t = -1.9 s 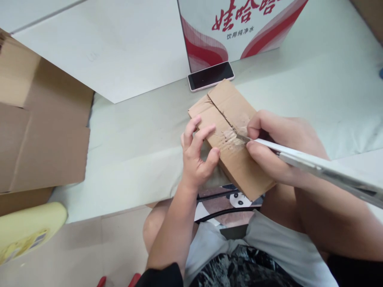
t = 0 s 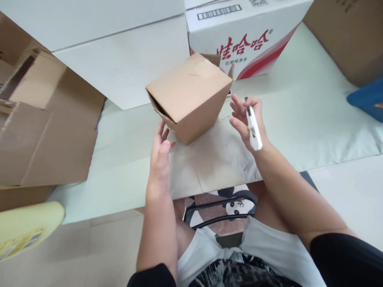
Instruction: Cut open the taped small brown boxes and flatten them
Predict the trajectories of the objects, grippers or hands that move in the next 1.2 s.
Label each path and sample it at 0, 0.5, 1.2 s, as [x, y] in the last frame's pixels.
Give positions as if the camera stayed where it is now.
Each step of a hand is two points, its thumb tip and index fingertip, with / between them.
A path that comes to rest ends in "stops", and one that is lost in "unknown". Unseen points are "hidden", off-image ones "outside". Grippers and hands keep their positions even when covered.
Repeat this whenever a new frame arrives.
white utility knife: [253, 126] [271, 134] [285, 137]
small brown cardboard box: [190, 97] [202, 124] [199, 130]
left hand: [168, 142]/[164, 120] [149, 151]/[168, 144] unknown
right hand: [228, 120]/[241, 111] [247, 115]/[245, 111] [238, 124]/[264, 114]

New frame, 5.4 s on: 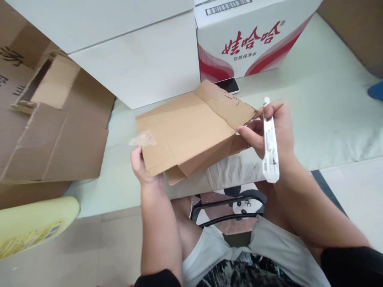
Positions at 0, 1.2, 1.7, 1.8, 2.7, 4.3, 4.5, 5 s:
white utility knife: [270, 143] [268, 142] [270, 140] [270, 140] [268, 140] [334, 153] [350, 145] [257, 137]
small brown cardboard box: [194, 132] [193, 132] [194, 130] [194, 130] [194, 128] [211, 153] [223, 156] [198, 133]
left hand: [141, 142]/[149, 145] [138, 147]/[160, 146] [150, 147]/[156, 154] [153, 146]/[157, 152] [156, 145]/[156, 159] [156, 143]/[143, 148] [171, 142]/[160, 133] [158, 139]/[152, 133]

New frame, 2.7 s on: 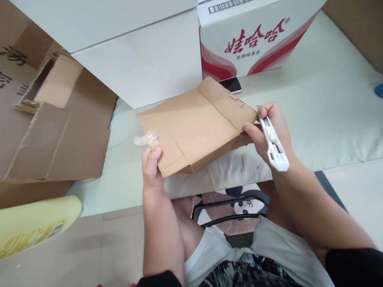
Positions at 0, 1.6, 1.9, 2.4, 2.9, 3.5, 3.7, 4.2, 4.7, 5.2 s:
white utility knife: [272, 140] [343, 153] [359, 145] [260, 137] [240, 154] [308, 121] [292, 123] [283, 118] [284, 118] [277, 121]
small brown cardboard box: [196, 128] [216, 153] [232, 157] [201, 133] [206, 146] [206, 116] [200, 116] [202, 119] [204, 125] [195, 129]
left hand: [158, 145]/[158, 158] [158, 143]/[145, 147] [173, 142]/[162, 133] [160, 139]/[154, 133] [174, 148]/[172, 138] [155, 147]/[151, 136] [151, 147]/[148, 140] [153, 147]/[149, 143] [158, 147]/[152, 137] [134, 145]/[139, 140]
right hand: [241, 126]/[259, 119] [285, 117]/[296, 124] [296, 111]/[307, 120] [243, 125]/[262, 119] [227, 150]/[235, 142] [269, 102]/[273, 112] [257, 107]/[259, 114] [260, 105]/[257, 111] [271, 103]/[245, 118] [247, 117]/[239, 121]

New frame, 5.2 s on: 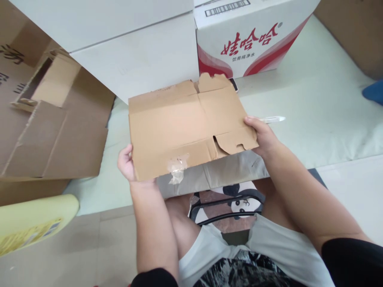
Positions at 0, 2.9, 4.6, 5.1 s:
white utility knife: [269, 120] hidden [230, 146] [217, 173]
small brown cardboard box: [190, 128] [317, 53] stops
small brown cardboard box: [55, 142] hidden [188, 148] [183, 148]
left hand: [131, 144]/[137, 139] [53, 196]/[66, 211] [132, 159]/[168, 162] [156, 174]/[151, 151]

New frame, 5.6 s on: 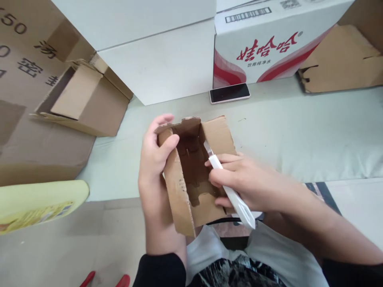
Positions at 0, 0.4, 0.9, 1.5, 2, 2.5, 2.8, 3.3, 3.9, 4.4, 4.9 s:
white utility knife: [230, 190] [245, 166] [234, 153] [240, 139] [263, 145] [290, 153] [274, 158] [271, 156] [269, 159] [283, 137] [237, 158]
small brown cardboard box: [197, 171] [200, 174] [189, 154] [179, 140] [214, 141] [219, 148] [220, 148] [220, 147] [221, 148] [209, 142] [198, 137]
left hand: [174, 134]/[171, 122] [156, 129]/[165, 136] [131, 138]/[144, 148] [132, 137]/[146, 130] unknown
right hand: [213, 197]/[223, 191] [218, 175]/[233, 164] [215, 155]/[225, 150] [222, 144]/[231, 133] [229, 152]/[242, 136] [241, 139]/[234, 136] [229, 147]/[231, 146] [226, 140]/[231, 135] [232, 148]/[234, 148] [258, 130]/[261, 134] [206, 172]/[219, 148]

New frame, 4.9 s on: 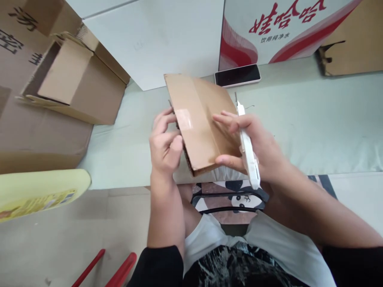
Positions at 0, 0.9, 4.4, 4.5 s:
white utility knife: [248, 147] [260, 115] outside outside
small brown cardboard box: [203, 124] [193, 124] [302, 214] [319, 208]
right hand: [212, 162]/[226, 137] [238, 125]/[248, 110] [337, 229]/[332, 223] [366, 233]/[361, 236]

